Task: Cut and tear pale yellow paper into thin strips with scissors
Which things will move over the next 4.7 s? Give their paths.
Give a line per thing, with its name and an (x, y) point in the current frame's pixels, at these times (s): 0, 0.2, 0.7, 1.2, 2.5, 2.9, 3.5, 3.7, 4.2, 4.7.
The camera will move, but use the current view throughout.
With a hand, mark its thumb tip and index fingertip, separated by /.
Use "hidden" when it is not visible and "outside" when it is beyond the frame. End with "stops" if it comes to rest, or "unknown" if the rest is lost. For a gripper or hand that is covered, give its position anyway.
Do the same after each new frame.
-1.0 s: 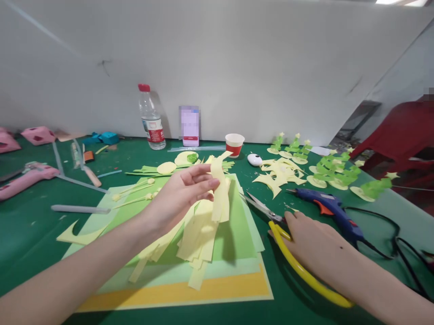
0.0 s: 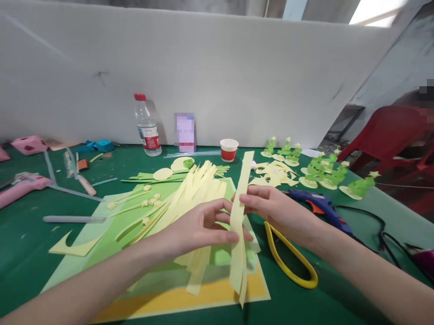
pale yellow split paper strip: (238, 221) (233, 220) (236, 202) (231, 218) (237, 218) (238, 225) (236, 222) (237, 222) (234, 224) (236, 215)
left hand: (247, 236)/(243, 225) (246, 225)/(238, 228) (244, 223)/(239, 221) (238, 217)/(237, 210) (230, 218)/(212, 239) (233, 220)/(218, 244) (230, 222)/(220, 248) (231, 226)/(219, 253) (231, 221)/(221, 246) (232, 227)/(219, 249)
right hand: (233, 201)/(236, 209) (229, 209)/(237, 214) (230, 214)/(235, 229) (222, 242)/(237, 248) (238, 222)/(251, 233) (237, 225)/(260, 238) (235, 225)/(259, 238) (235, 226)/(261, 242) (237, 230)/(257, 242) (241, 230)/(271, 239)

